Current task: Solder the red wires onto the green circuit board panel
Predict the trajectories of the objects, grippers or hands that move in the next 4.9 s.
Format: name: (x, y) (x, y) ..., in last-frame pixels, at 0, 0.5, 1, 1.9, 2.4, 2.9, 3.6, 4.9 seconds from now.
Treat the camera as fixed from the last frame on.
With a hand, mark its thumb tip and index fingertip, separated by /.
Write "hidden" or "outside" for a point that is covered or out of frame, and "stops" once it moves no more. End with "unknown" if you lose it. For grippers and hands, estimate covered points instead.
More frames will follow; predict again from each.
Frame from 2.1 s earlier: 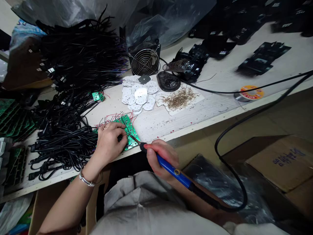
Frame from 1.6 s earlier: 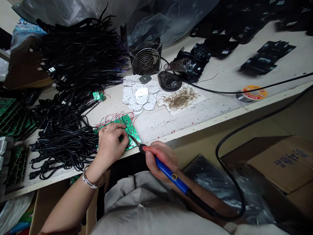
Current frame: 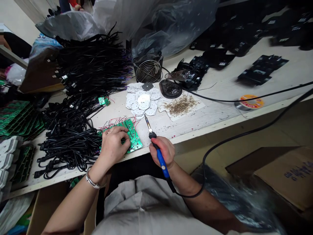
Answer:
blue soldering iron: (160, 155) (160, 153) (159, 151) (159, 152) (157, 147) (160, 149) (165, 149) (135, 133)
black power cable: hidden hidden hidden hidden (82, 75) (11, 26) (95, 141) (93, 150)
left hand: (126, 137)/(128, 142) (127, 140)/(130, 142) (100, 93)/(103, 97) (104, 81)/(105, 85) (93, 74)/(91, 75) (5, 19)/(10, 22) (129, 140)/(129, 135) (124, 129)/(130, 128)
right hand: (151, 144)/(151, 139) (153, 145)/(152, 139) (154, 143)/(153, 139) (153, 143)/(153, 139) (154, 143)/(153, 140) (154, 143)/(154, 139) (156, 139)/(157, 135) (122, 130)/(128, 129)

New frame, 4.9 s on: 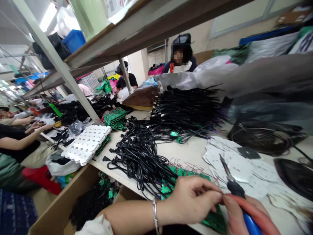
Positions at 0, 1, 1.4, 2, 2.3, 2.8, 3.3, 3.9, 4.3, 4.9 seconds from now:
blue soldering iron: (246, 215) (229, 208) outside outside outside outside outside outside outside outside
black power cable: (164, 180) (165, 165) stops
left hand: (221, 192)/(223, 194) (198, 180)/(199, 183) (197, 179)/(198, 184) (196, 178)/(197, 182) (197, 178)/(197, 182) (198, 179)/(197, 183) (197, 178)/(197, 182) (198, 177)/(200, 181) (199, 180)/(198, 186) (198, 178)/(197, 184)
right hand: (222, 193)/(223, 195) (216, 191)/(213, 183) (271, 233)/(259, 217) (244, 216)/(232, 207) (241, 213)/(230, 207) (261, 226)/(249, 213) (265, 229)/(249, 215) (264, 231)/(247, 215) (258, 229)/(242, 215) (251, 219)/(234, 210)

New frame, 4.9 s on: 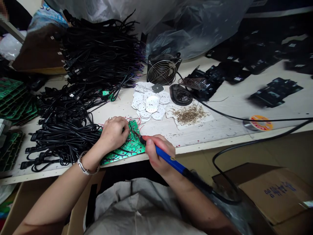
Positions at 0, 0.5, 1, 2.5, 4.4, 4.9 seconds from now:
blue soldering iron: (162, 155) (165, 152) (169, 154) (172, 154) hidden hidden
green circuit board panel with red wires: (7, 89) (7, 89) (7, 89) (7, 89) (7, 89) (4, 96)
left hand: (127, 128)/(128, 132) (127, 128)/(128, 132) (127, 127)/(128, 131) (128, 127)/(127, 133) (30, 123)/(30, 114) (5, 104)/(3, 101)
right hand: (149, 139)/(142, 139) (152, 138)/(144, 138) (157, 142)/(152, 138) (161, 141)/(158, 136) unknown

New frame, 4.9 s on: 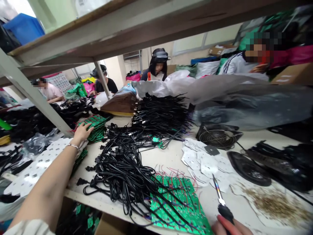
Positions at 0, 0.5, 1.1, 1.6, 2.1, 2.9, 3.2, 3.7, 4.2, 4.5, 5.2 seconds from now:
green circuit board panel with red wires: (93, 122) (104, 112) (179, 199) (182, 206) (186, 204) stops
black power cable: hidden hidden hidden hidden (171, 146) (143, 176) (145, 188) (155, 201) (148, 210) (136, 202) (128, 200)
left hand: (92, 127)/(91, 125) (97, 129)/(96, 119) (169, 223)/(175, 208) (170, 226)/(174, 213) (171, 154)/(169, 147) (139, 182)/(140, 172) (151, 203)/(149, 182) (190, 219)/(191, 219) outside (160, 223)/(162, 230) (155, 222)/(154, 231)

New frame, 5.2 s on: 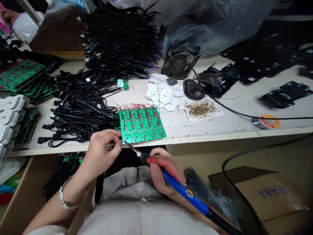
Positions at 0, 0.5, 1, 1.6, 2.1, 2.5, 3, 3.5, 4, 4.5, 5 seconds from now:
blue soldering iron: (169, 179) (166, 179) (166, 179) (172, 179) (170, 176) (166, 174) (166, 173) (168, 173) (157, 149) stops
left hand: (118, 142)/(118, 147) (118, 142)/(118, 147) (118, 142)/(118, 147) (118, 142)/(118, 148) (118, 142)/(118, 147) (119, 142)/(118, 148) (118, 143)/(119, 147) (119, 142)/(118, 148) (119, 142)/(119, 148) (119, 142)/(119, 148) (116, 148)/(117, 139)
right hand: (152, 163)/(146, 162) (150, 164)/(144, 163) (149, 165)/(144, 163) (155, 164)/(150, 162) (153, 161)/(149, 160) (150, 161)/(146, 160) (150, 160)/(146, 159) (153, 160)/(149, 159) (148, 142)/(147, 136) (148, 141)/(148, 135) (149, 140)/(149, 134)

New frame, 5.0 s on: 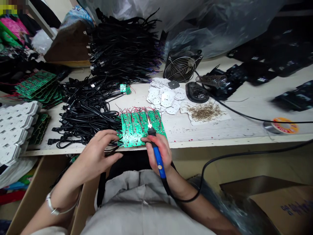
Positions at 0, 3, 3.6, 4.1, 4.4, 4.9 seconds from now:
blue soldering iron: (156, 151) (198, 152) (190, 156) (165, 139) (161, 148) (183, 157)
black power cable: hidden hidden (104, 98) (103, 126) (103, 136) (99, 136)
right hand: (149, 143)/(148, 137) (186, 142)/(194, 136) (179, 146)/(186, 140) (151, 129)/(147, 127) (149, 139)/(146, 138) (163, 148)/(159, 148)

